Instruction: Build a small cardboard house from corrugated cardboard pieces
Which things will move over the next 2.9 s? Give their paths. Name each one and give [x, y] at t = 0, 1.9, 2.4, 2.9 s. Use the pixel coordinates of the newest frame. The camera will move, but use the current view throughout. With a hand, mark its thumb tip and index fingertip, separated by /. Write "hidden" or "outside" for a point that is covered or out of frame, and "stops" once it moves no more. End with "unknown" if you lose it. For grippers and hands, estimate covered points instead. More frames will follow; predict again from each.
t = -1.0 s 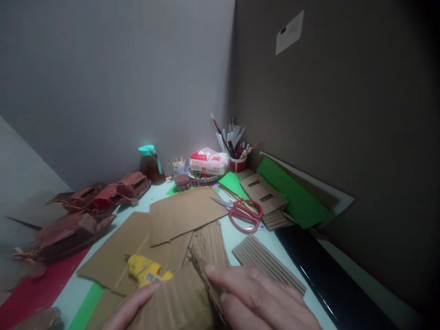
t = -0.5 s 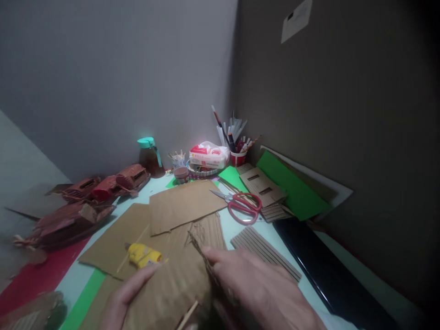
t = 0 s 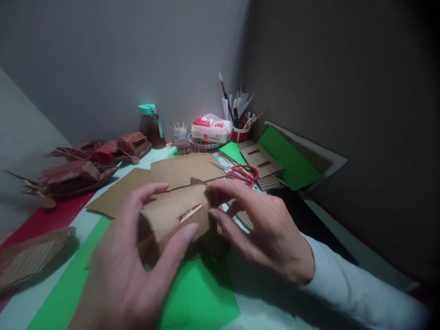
small cardboard house: [182, 222] [190, 239] stops
rectangular cardboard piece: hidden [206, 208] [173, 206] [148, 204]
right hand: [215, 212]/[206, 193] [228, 202]/[228, 171] [259, 151]/[257, 154] [242, 169]/[246, 167]

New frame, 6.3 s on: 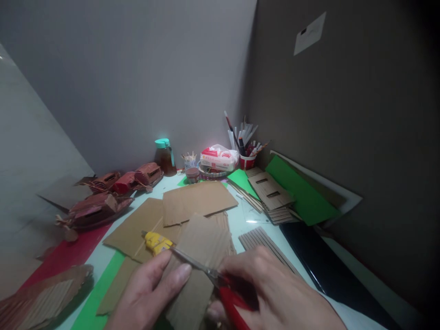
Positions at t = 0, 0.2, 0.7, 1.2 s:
red-handled scissors: [221, 284] [225, 274] [236, 259] [247, 208]
rectangular cardboard piece: [193, 273] [198, 267] [208, 258] [189, 245]
left hand: [192, 261]/[199, 250] [198, 249]/[206, 241] [212, 237]/[217, 237] [189, 221]/[190, 234]
right hand: [215, 314]/[238, 316] [216, 290]/[237, 299] [216, 273]/[246, 278] [243, 217]/[248, 214]

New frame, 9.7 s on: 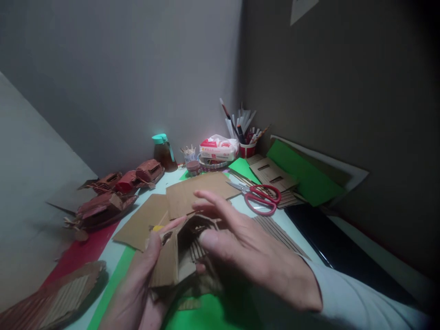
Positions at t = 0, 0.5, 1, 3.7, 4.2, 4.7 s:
small cardboard house: [184, 254] [182, 249] [181, 252] [182, 265] [181, 260] [184, 258]
right hand: [197, 227]/[196, 192] [179, 291]/[184, 209] [203, 279]/[192, 210] [184, 291]/[183, 222] [198, 223]/[165, 234] [197, 280]/[189, 221]

